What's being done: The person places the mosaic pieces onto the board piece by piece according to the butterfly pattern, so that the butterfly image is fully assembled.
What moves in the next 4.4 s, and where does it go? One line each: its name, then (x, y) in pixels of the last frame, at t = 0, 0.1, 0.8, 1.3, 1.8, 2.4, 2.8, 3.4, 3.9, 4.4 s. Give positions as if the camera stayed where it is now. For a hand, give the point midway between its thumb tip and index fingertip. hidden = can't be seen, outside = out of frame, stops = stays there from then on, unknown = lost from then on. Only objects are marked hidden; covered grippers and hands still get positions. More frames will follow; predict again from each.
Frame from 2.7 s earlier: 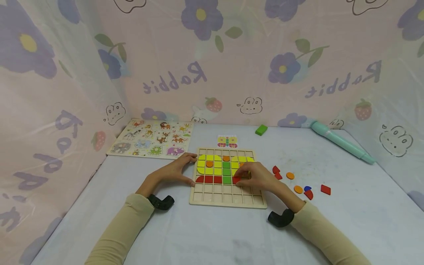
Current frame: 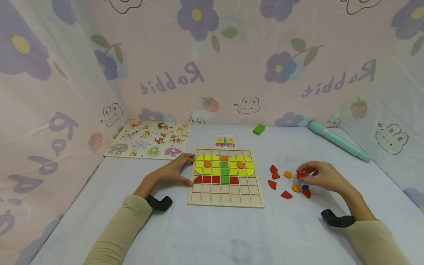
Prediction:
red square tile: (301, 175) (290, 174) (245, 180) stops
red quarter-circle tile: (274, 169) (274, 169) (274, 169) (274, 169) (274, 169) (274, 166) (265, 169) (253, 178) stops
right hand: (302, 178) (291, 177) (245, 181) (245, 180) (275, 164) (277, 169) (266, 172) (254, 182) (253, 182) (264, 177)

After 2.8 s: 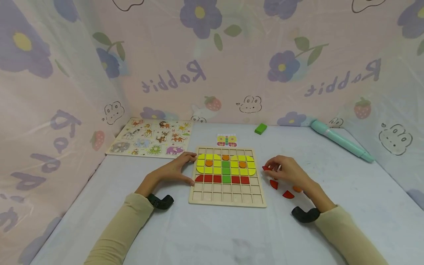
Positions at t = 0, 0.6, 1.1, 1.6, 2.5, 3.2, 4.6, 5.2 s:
red quarter-circle tile: (267, 169) (255, 178) stops
red quarter-circle tile: hidden hidden hidden hidden (277, 174) (282, 175) (255, 188) (255, 188)
right hand: (268, 172) (256, 182) (255, 182) (266, 177) (280, 177) (283, 178) (257, 190) (285, 175)

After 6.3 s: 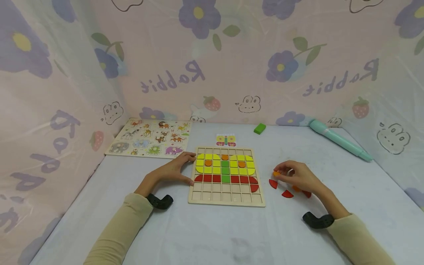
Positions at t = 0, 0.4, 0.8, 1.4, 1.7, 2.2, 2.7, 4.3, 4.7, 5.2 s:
orange round tile: (276, 174) (248, 185) (245, 187) stops
right hand: (278, 176) (249, 186) (246, 189) (253, 186) (272, 183) (258, 187) (247, 190) (310, 193) stops

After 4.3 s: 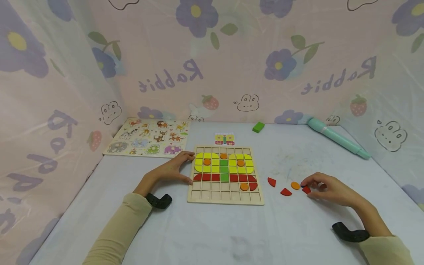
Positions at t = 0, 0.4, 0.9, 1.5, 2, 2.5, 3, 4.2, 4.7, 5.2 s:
red quarter-circle tile: (306, 190) (305, 188) (307, 188) (303, 188) (304, 191) (270, 185) (237, 185) stops
right hand: (308, 191) (308, 191) (308, 191) (306, 191) (307, 192) (274, 189) (239, 188) (241, 185) (283, 178) (307, 180)

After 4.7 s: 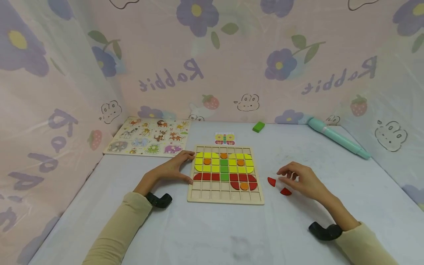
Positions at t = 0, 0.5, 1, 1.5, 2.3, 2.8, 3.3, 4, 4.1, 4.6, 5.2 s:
small blue semicircle tile: (301, 178) (302, 178) (291, 174) (242, 177) (224, 183) stops
red quarter-circle tile: (272, 181) (272, 181) (272, 181) (272, 181) (272, 181) (272, 181) (271, 181) (271, 181) (271, 181) (270, 180) (228, 186)
right hand: (283, 178) (307, 180) (295, 177) (245, 180) (225, 186) (227, 183) (257, 173) (274, 183) (273, 182) (273, 182) (228, 187)

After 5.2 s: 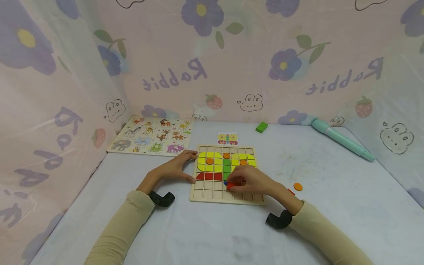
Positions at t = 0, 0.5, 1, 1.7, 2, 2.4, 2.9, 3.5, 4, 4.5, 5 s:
red quarter-circle tile: (231, 186) (218, 186) (218, 185) (218, 185) (218, 185) (218, 185) (218, 185) (218, 185) (218, 185) hidden hidden
orange round tile: (298, 187) (298, 187) (298, 187) (298, 187) (298, 187) (298, 187) (298, 186) (270, 181) (224, 185) (207, 184) (208, 185)
right hand: (231, 188) (218, 187) (218, 186) (232, 178) (265, 175) (296, 181) (300, 188) (272, 183) (224, 187) (206, 186) (207, 186)

